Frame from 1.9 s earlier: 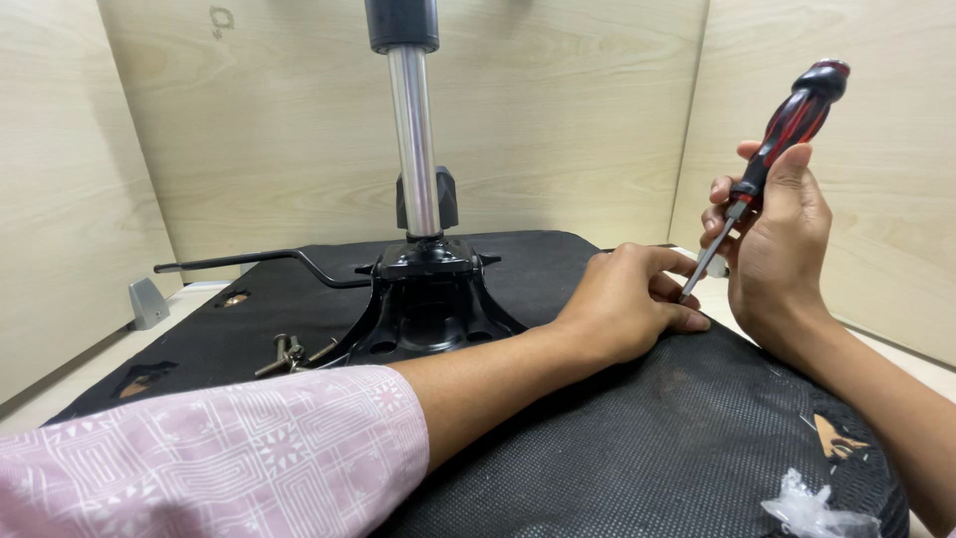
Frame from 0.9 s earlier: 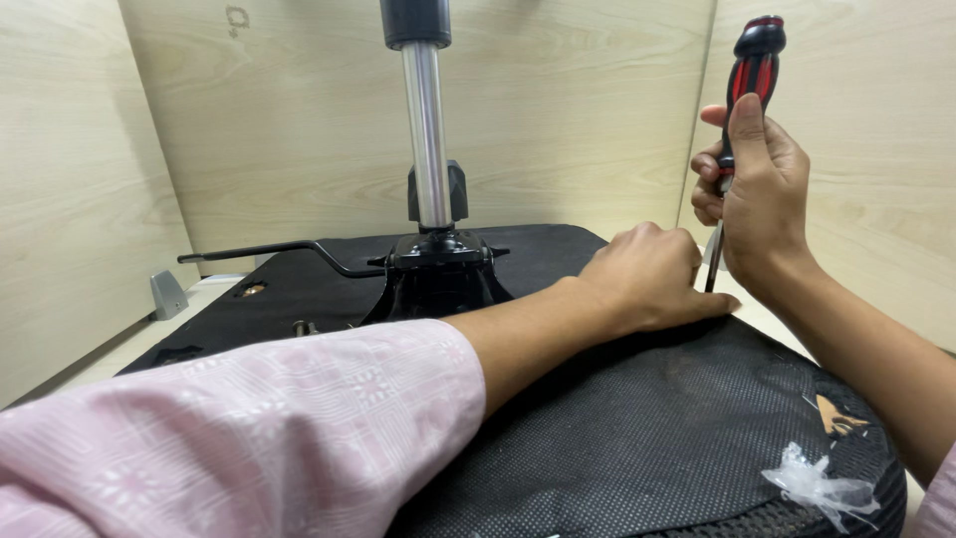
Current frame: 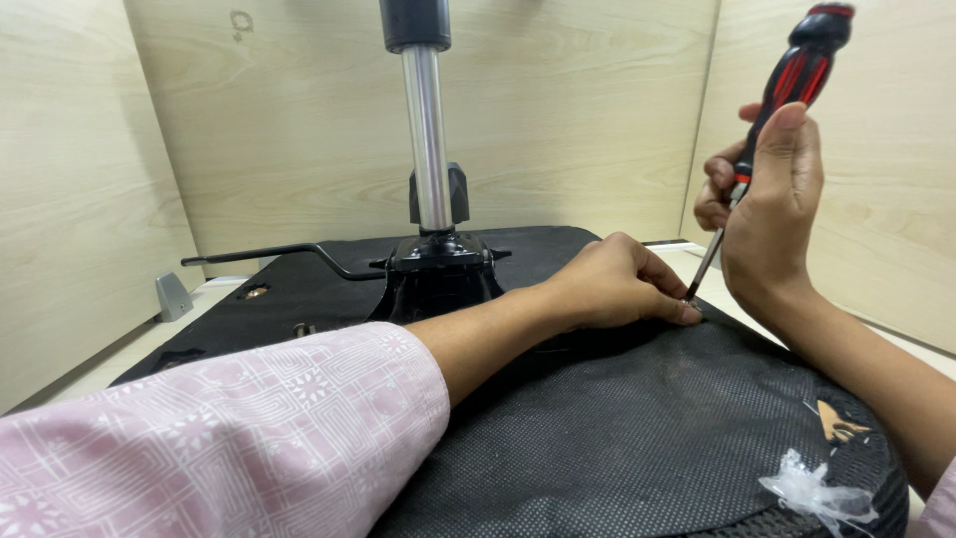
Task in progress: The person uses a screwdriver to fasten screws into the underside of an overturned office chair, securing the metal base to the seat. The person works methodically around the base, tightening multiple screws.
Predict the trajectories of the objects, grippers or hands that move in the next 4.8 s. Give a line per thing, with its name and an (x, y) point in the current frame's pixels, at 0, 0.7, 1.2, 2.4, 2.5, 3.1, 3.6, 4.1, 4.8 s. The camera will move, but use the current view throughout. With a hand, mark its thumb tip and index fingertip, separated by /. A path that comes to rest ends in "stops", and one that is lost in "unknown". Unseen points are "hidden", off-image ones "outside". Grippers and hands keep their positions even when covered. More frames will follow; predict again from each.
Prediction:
red and black screwdriver: (760, 140) (696, 156) (690, 149) (716, 128) (716, 126) (619, 152) (603, 162) (647, 154) (617, 162)
metal screw: (692, 306) hidden hidden (629, 302) (614, 312) (528, 366) (514, 356) (342, 320) hidden
left hand: (692, 323)/(674, 301) (697, 320)/(707, 304) (710, 327)/(701, 320) (652, 303)/(593, 295) (625, 329)/(575, 309) (584, 248)/(586, 249) (548, 364)/(534, 345) (376, 314)/(379, 291) (624, 237)/(626, 240)
right hand: (798, 109)/(741, 129) (729, 137)/(728, 95) (670, 166)/(698, 95) (735, 98)/(706, 110) (728, 98)/(707, 107) (617, 133)/(609, 132) (604, 145)/(585, 144) (649, 138)/(634, 141) (625, 145)/(600, 145)

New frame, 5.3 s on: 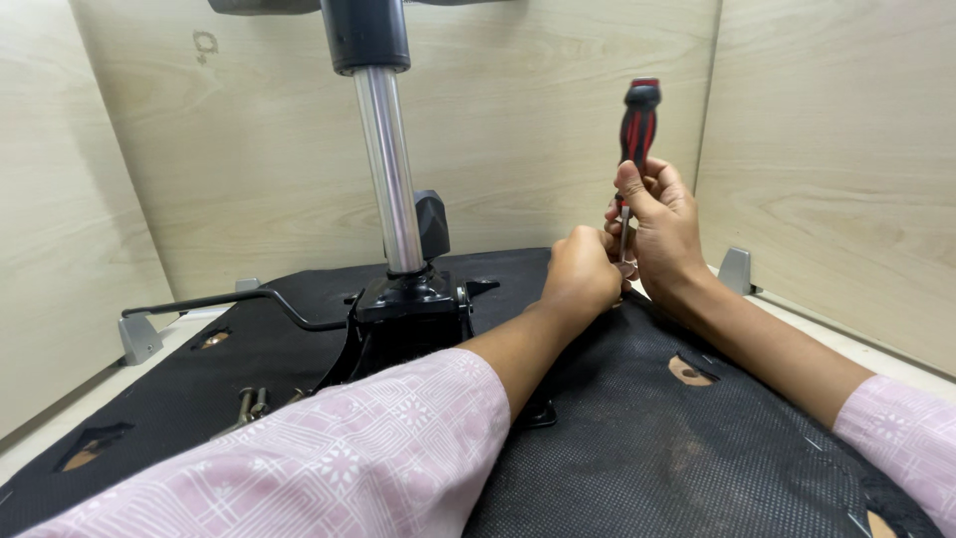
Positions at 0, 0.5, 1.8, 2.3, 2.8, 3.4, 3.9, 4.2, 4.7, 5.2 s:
red and black screwdriver: (632, 169) (614, 177) (615, 171) (630, 168) (625, 165) (625, 169) (664, 173) (641, 165) (613, 163) (618, 165)
left hand: (627, 267)/(629, 264) (619, 272)/(613, 260) (623, 257)/(612, 262) (623, 252)/(618, 246) (624, 254)/(621, 256) (627, 259)/(626, 255) (639, 265)/(618, 262) (634, 263)/(615, 266) (620, 244)/(618, 248) (615, 242)/(615, 239)
right hand: (627, 166)/(621, 166) (592, 183)/(604, 168) (611, 174)/(615, 163) (612, 168)/(629, 156) (611, 165)/(626, 152) (641, 159)/(625, 154) (621, 161)/(663, 149) (629, 153)/(647, 151) (607, 164)/(616, 149) (599, 172)/(638, 144)

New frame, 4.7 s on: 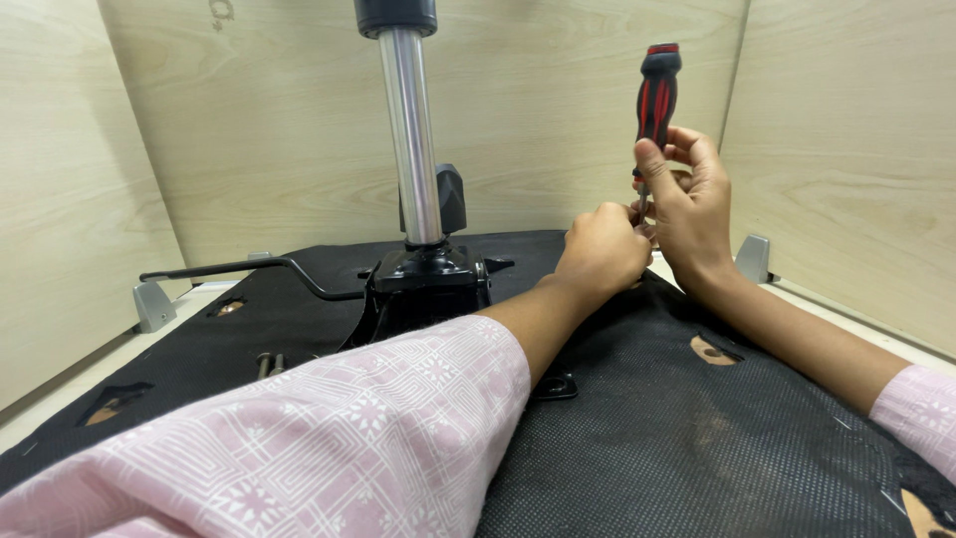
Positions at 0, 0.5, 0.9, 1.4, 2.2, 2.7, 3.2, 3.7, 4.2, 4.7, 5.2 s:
red and black screwdriver: (650, 146) (654, 149) (656, 147) (663, 150) (659, 150) (672, 150) (671, 152) (649, 155) (689, 150) (676, 148) (677, 145)
left hand: (650, 231)/(648, 236) (646, 229)/(645, 226) (651, 231)/(644, 230) (657, 243)/(645, 243) (661, 235)/(642, 236) (667, 232)/(665, 226) (661, 241)/(665, 228) (662, 253)/(639, 236) (670, 242)/(663, 229) (670, 243)/(649, 230) (655, 202)/(661, 200)
right hand: (644, 147)/(653, 132) (635, 155)/(677, 128) (656, 151)/(646, 138) (642, 156)/(651, 137) (648, 158)/(665, 124) (658, 140)/(659, 129) (704, 131)/(663, 144) (633, 158)/(647, 135) (671, 144)/(683, 135) (653, 148)/(688, 125) (665, 148)/(665, 134)

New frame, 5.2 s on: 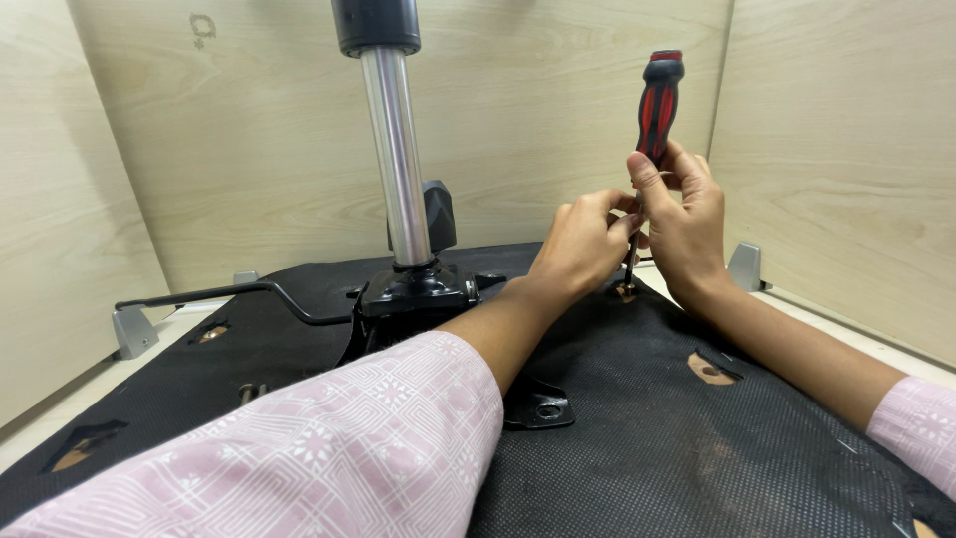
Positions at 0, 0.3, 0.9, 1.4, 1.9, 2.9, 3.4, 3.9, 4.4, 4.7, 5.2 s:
red and black screwdriver: (650, 158) (638, 161) (643, 161) (633, 161) (621, 162) (636, 156) (642, 158) (651, 162) (644, 161) (642, 162) (651, 159)
left hand: (631, 214)/(637, 211) (634, 216)/(625, 213) (640, 231)/(643, 237) (631, 232)/(630, 228) (634, 244)/(620, 236) (638, 232)/(623, 231) (642, 227)/(634, 227) (644, 230)/(648, 227) (649, 234)/(634, 234) (646, 229)/(641, 230) (649, 229)/(643, 223)
right hand: (638, 162)/(639, 147) (648, 150)/(650, 134) (648, 148)/(645, 131) (640, 156)/(632, 128) (608, 164)/(611, 151) (635, 155)/(643, 143) (636, 161)/(628, 158) (671, 160)/(636, 173) (659, 156)/(634, 162) (670, 149)/(634, 175) (664, 144)/(626, 173)

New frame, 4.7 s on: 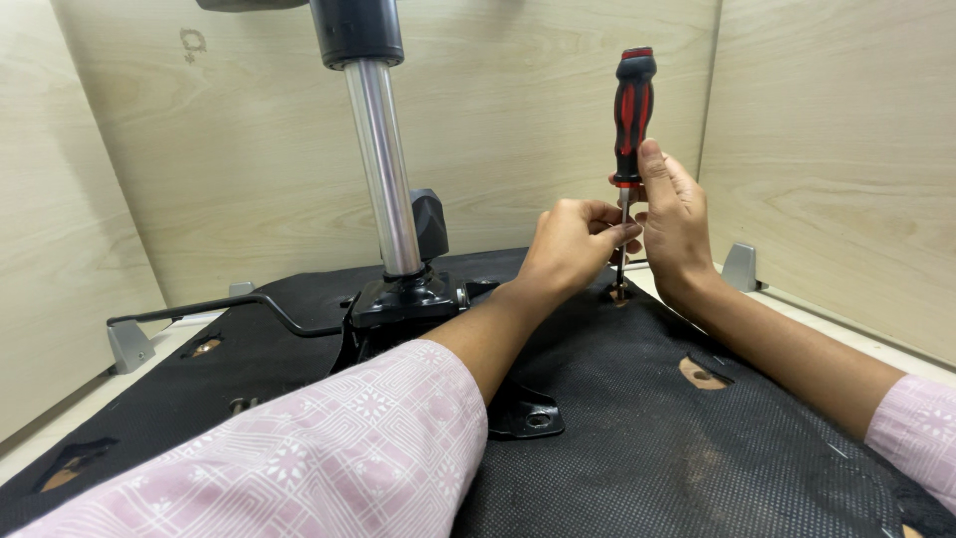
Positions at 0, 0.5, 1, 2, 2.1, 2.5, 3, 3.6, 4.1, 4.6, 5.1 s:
red and black screwdriver: (629, 160) (637, 157) (655, 156) (614, 160) (611, 161) (614, 158) (623, 158) (633, 165) (580, 158) (509, 102) (299, 177)
metal screw: (618, 293) (619, 290) (615, 291) (617, 291) (619, 290) (612, 288) (606, 287) (604, 289) (456, 336) (182, 422) (182, 422)
left hand: (634, 226)/(630, 227) (637, 227)/(632, 221) (631, 231)/(635, 212) (632, 229)/(618, 223) (631, 230)/(617, 224) (620, 221)/(625, 218) (625, 234)/(624, 226) (605, 287)/(613, 251) (342, 299)/(364, 250) (225, 362)/(252, 327) (254, 249)/(250, 224)
right hand: (655, 147)/(622, 174) (648, 142)/(613, 171) (641, 143)/(654, 143) (624, 154)/(609, 154) (628, 147)/(602, 162) (631, 147)/(599, 155) (625, 145)/(615, 145) (648, 138)/(645, 128) (584, 134)/(576, 126) (510, 87)/(536, 69) (300, 156)/(306, 153)

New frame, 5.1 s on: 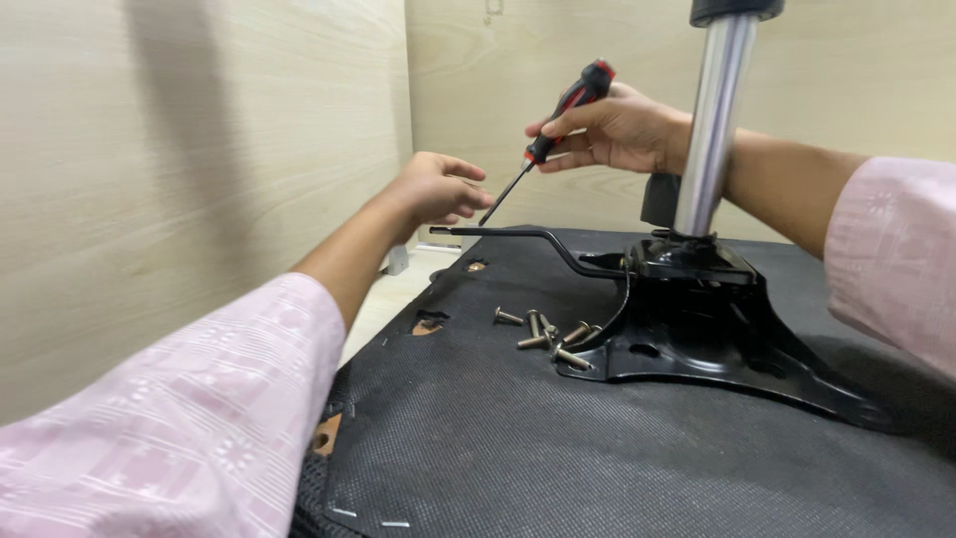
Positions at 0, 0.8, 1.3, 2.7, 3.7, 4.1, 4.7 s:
red and black screwdriver: (544, 142) (494, 175) (495, 168) (481, 171) (487, 179) (479, 173) (479, 173)
left hand: (492, 203)/(485, 181) (501, 210)/(496, 191) (499, 202)/(493, 184) (479, 201)/(490, 203) (503, 211)/(484, 211) (472, 216)/(486, 203) (489, 215)/(486, 216)
right hand: (551, 123)/(554, 120) outside/(766, 21) (479, 152)/(501, 160) (471, 164)/(479, 154) (461, 171)/(475, 150) (460, 164)/(472, 137) (467, 176)/(484, 142)

